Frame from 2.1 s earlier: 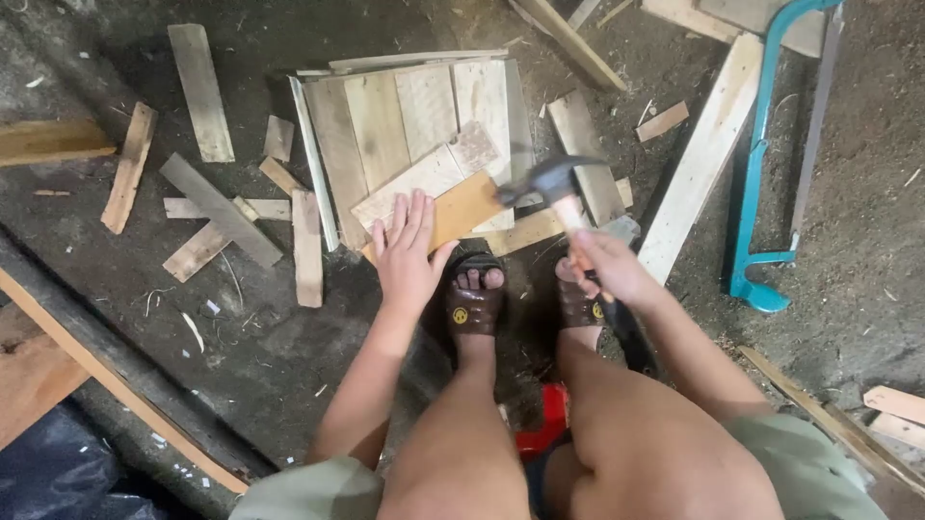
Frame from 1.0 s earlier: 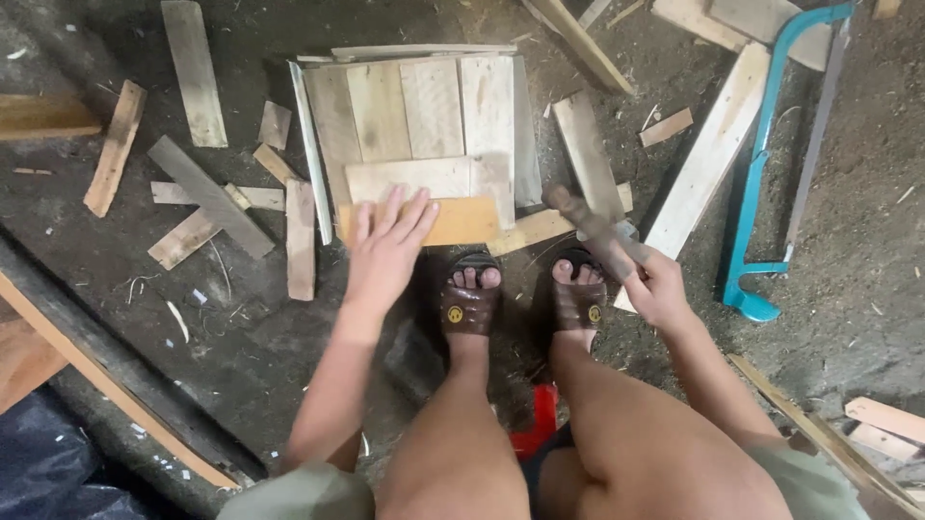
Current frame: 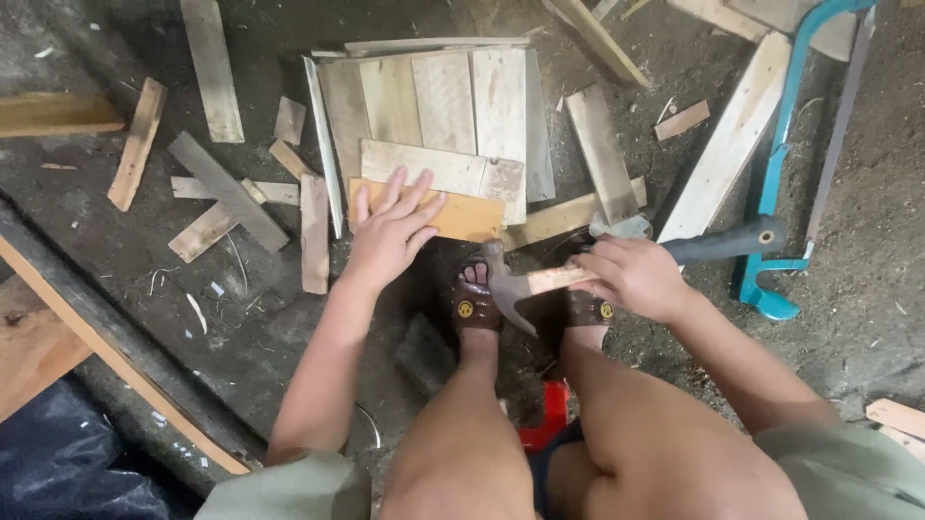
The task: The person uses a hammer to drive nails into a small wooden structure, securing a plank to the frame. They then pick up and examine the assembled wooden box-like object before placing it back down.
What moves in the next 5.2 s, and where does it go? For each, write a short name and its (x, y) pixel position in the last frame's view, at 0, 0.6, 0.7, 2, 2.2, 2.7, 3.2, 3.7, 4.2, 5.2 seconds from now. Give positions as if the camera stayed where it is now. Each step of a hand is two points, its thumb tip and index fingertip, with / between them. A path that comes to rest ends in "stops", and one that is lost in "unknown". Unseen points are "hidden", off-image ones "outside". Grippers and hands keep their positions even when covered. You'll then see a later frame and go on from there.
claw hammer with black grip: (593, 269) (594, 269) (596, 267) (594, 263) (598, 284) (617, 269) (599, 252) (537, 203) stops
short orange-brown plank: (426, 211) (427, 209) (427, 210) (427, 208) (426, 208) (437, 223) (459, 244) (445, 265) (499, 276) (515, 324)
left hand: (436, 231)/(447, 197) (437, 230)/(447, 194) (438, 229)/(447, 193) (438, 230)/(446, 192) (439, 247)/(445, 193) (425, 241)/(421, 221) (438, 257)/(440, 250) (421, 254)/(431, 269) (478, 267)/(484, 279) (506, 307)/(511, 319)
right hand: (577, 283)/(582, 259) (580, 282)/(579, 254) (582, 282)/(581, 255) (580, 277)/(582, 250) (579, 302)/(580, 274) (620, 281)/(617, 262) (588, 262)/(600, 240) (526, 214)/(538, 191) (547, 229)/(534, 199) (578, 281)/(575, 289)

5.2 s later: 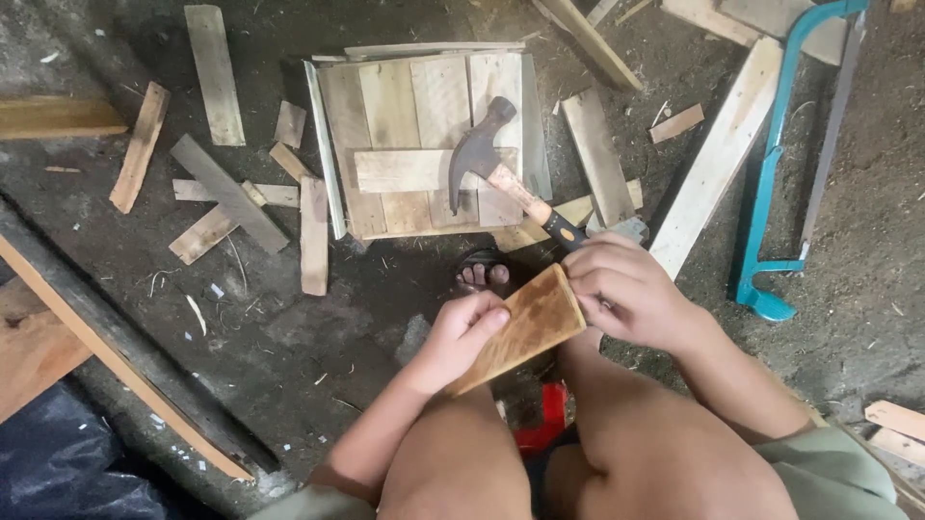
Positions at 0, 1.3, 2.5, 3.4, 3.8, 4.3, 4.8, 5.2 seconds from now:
claw hammer with black grip: (535, 208) (536, 208) (588, 241) (596, 237) (596, 233) (585, 229) (582, 220) (594, 215)
short orange-brown plank: (513, 329) (423, 254) (449, 211) (426, 237) (426, 213) (410, 194) stops
left hand: (505, 313)/(511, 324) (466, 275)/(411, 256) (462, 245)/(420, 189) (442, 242)/(429, 226) (418, 217)/(407, 213) (402, 237)/(362, 192) (393, 245)/(359, 200) (392, 244)/(357, 202)
right hand: (575, 288)/(572, 296) (554, 239)/(567, 207) (586, 279)/(579, 276) (598, 280)/(592, 285) (608, 282)/(602, 289) (599, 273)/(583, 280) (591, 260)/(573, 267) (601, 258)/(587, 263)

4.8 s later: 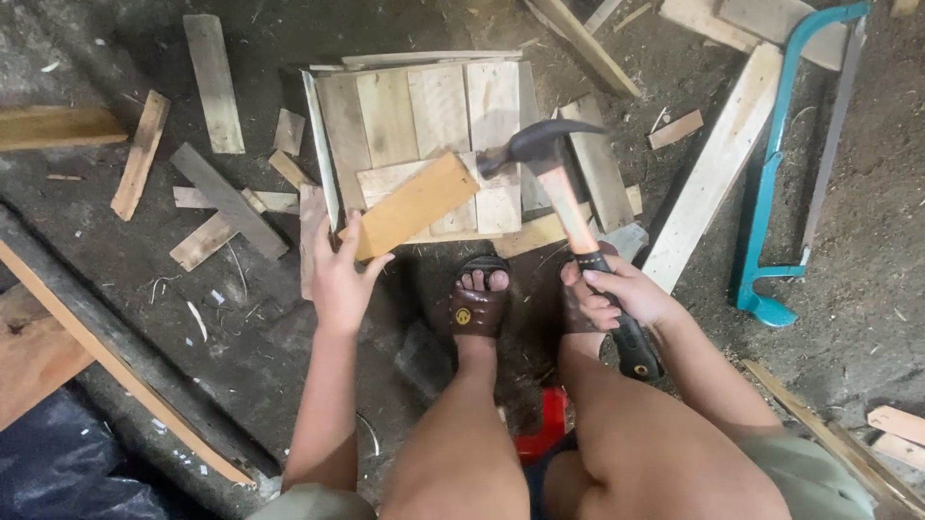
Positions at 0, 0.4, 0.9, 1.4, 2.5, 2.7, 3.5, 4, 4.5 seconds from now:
claw hammer with black grip: (578, 231) (590, 227) (588, 234) (562, 246) (563, 243) (582, 247) (555, 251) stops
left hand: (391, 257)/(357, 213) (390, 255)/(356, 214) (390, 257)/(353, 216) (399, 254)/(358, 215) (378, 239)/(393, 211) stops
right hand: (588, 271)/(571, 278) (598, 269)/(584, 273) (595, 274)/(587, 283) (572, 283)/(570, 297) (561, 277)/(564, 282) (583, 287)/(582, 292) (564, 293)/(565, 301) (563, 288)/(577, 306) (565, 290)/(580, 309)

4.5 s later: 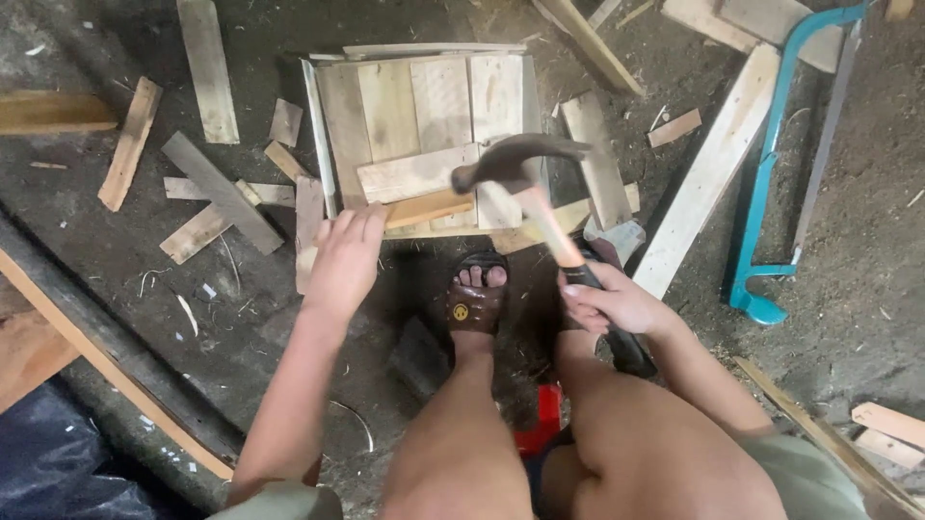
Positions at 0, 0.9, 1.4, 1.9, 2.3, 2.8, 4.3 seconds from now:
claw hammer with black grip: (562, 243) (567, 235) (600, 225) (607, 217) (577, 230) (571, 244) (546, 241)
short orange-brown plank: (402, 214) (397, 210) (398, 210) (388, 213) (381, 216) stops
left hand: (370, 233)/(384, 208) (369, 230)/(378, 208) (369, 229)/(377, 209) (366, 228)/(370, 210) (367, 231)/(370, 210) (359, 229)/(364, 213) (356, 232)/(362, 218)
right hand: (567, 285)/(582, 305) (575, 278)/(585, 292) (603, 267)/(603, 279) (609, 262)/(607, 271) (582, 272)/(586, 282) (573, 283)/(573, 289) (556, 277)/(561, 281)

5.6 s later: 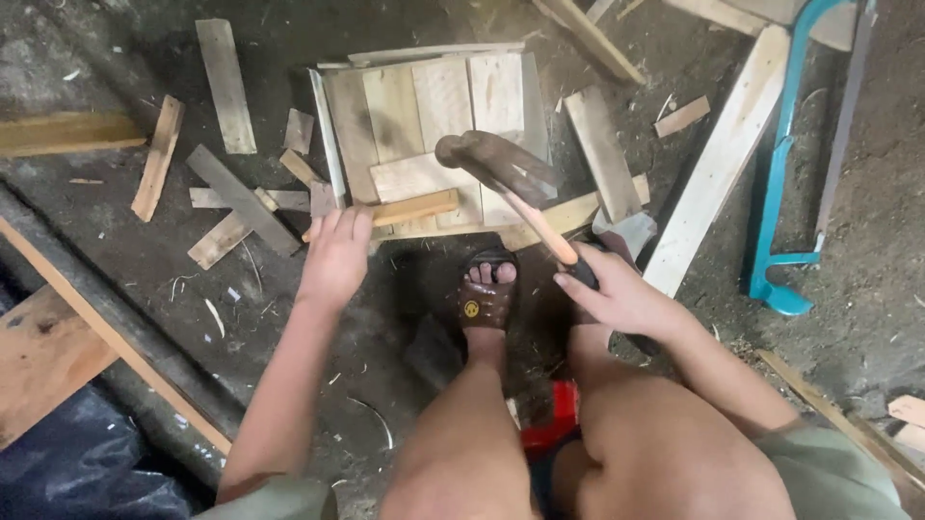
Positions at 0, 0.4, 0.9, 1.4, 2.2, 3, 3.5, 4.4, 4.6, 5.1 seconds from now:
claw hammer with black grip: (556, 241) (559, 240) (569, 246) (572, 243) (574, 236) (585, 215) (586, 218) (593, 229) (594, 228) (588, 232)
short orange-brown plank: (384, 215) (386, 213) (391, 214) (408, 226) (413, 199) (413, 197) (412, 195) (416, 196) (404, 199) (404, 211)
left hand: (365, 228)/(371, 215) (363, 229)/(367, 217) (368, 233)/(374, 216) (398, 246)/(403, 223) (408, 226)/(404, 203) (412, 228)/(406, 205) (412, 227)/(405, 202) (402, 237)/(399, 205) (397, 240)/(392, 205) (389, 240)/(385, 218)
right hand: (561, 280)/(565, 277) (562, 266)/(569, 268) (576, 285)/(579, 291) (576, 281)/(579, 290) (574, 271)/(583, 287) (594, 256)/(599, 269) (592, 260)/(596, 270) (603, 273)/(599, 279) (605, 270)/(601, 278) (593, 275)/(590, 280)

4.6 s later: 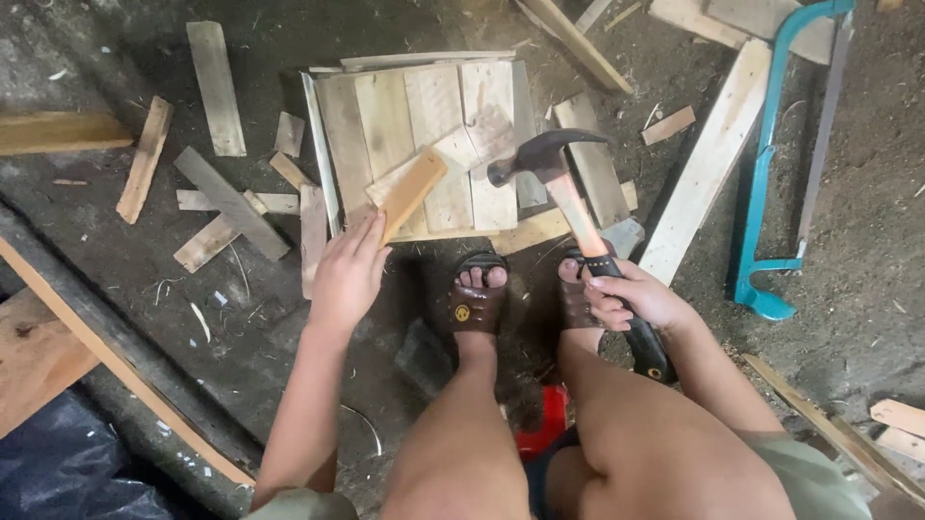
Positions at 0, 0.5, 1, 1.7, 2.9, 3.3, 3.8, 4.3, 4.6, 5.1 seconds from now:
claw hammer with black grip: (585, 237) (580, 241) (580, 241) (583, 241) (542, 240) (546, 239) (545, 239) (557, 231) (548, 238) (546, 233)
short orange-brown plank: (396, 207) (396, 219) (420, 226) (429, 220) (429, 216) (427, 212) (430, 213) (426, 227) (417, 240) (411, 237)
left hand: (389, 248)/(384, 213) (380, 248)/(377, 226) (404, 235)/(394, 240) (416, 228)/(401, 242) (415, 224)/(404, 241) (415, 220)/(405, 240) (417, 223)/(406, 243) (410, 237)/(401, 255) (402, 250)/(396, 267) (392, 244)/(387, 271)
right hand: (596, 279)/(592, 287) (585, 284)/(582, 289) (589, 285)/(588, 289) (592, 287)/(591, 289) (547, 270)/(554, 269) (553, 276)/(558, 278) (551, 277)/(560, 277) (556, 266)/(562, 270) (553, 268)/(559, 269) (549, 269)/(555, 275)

